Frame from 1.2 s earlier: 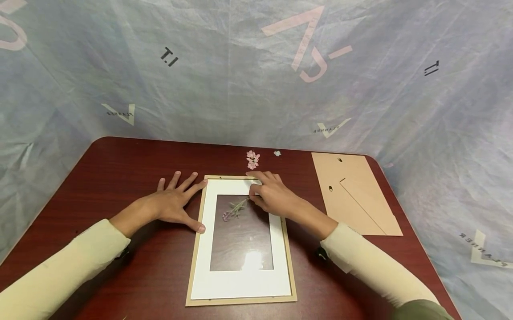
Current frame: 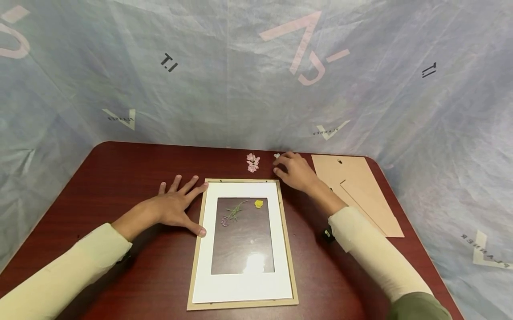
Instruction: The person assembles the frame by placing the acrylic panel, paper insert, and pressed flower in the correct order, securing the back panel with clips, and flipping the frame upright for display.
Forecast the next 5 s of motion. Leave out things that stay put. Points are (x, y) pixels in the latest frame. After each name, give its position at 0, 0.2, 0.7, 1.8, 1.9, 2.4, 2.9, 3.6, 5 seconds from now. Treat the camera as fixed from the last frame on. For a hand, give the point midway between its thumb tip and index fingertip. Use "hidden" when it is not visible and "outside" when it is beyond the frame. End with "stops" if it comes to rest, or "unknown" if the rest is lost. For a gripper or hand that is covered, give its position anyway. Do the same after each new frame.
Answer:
small pale blue pressed flower: (277, 156) (276, 156) (280, 161) (284, 171) (284, 172) (286, 170) (289, 176) (259, 203) (249, 210)
right hand: (274, 168) (278, 161) (281, 167) (289, 169) (289, 169) (292, 167) (295, 174) (264, 199) (265, 163)

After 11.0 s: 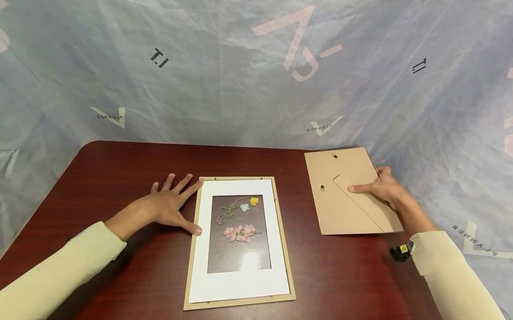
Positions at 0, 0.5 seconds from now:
brown back panel with stand: (348, 189) (331, 187)
right hand: (365, 179) (349, 179)

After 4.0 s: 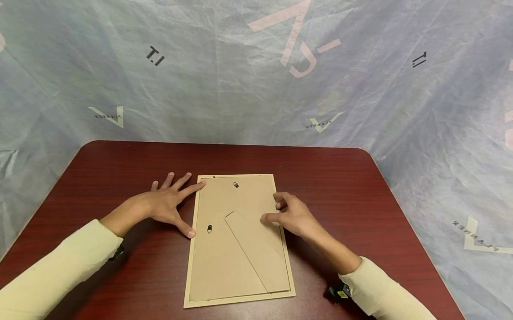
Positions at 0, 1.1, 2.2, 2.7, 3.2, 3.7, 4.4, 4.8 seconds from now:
brown back panel with stand: (238, 234) (238, 234) (251, 205) stops
wooden picture frame with white mat: (238, 234) (238, 234) (251, 205) stops
left hand: (200, 207) (197, 222) (214, 197) (262, 243) (264, 250) stops
right hand: (268, 206) (277, 225) (285, 204) (281, 241) (279, 241) (277, 242) (279, 242) (283, 242)

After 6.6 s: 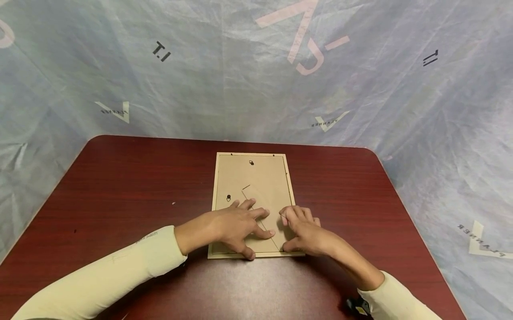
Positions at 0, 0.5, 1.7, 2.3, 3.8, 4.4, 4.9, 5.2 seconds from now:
left hand: (265, 248) (266, 246) (263, 249) (263, 248) (268, 245) (268, 246) (268, 244) (268, 218)
right hand: (285, 238) (285, 233) (288, 218) (288, 218) (289, 235) (287, 235) (286, 224) (297, 192)

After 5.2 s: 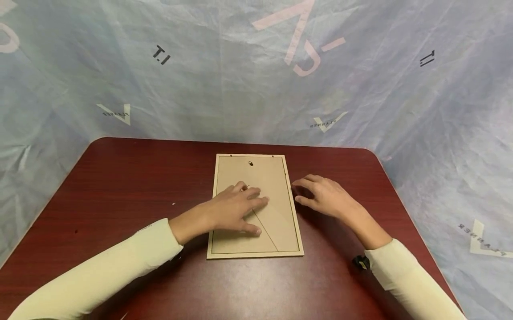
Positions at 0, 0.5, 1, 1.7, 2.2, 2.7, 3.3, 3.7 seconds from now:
right hand: (295, 192) (289, 187) (290, 189) (290, 189) (290, 187) (290, 191) (287, 179) (288, 180)

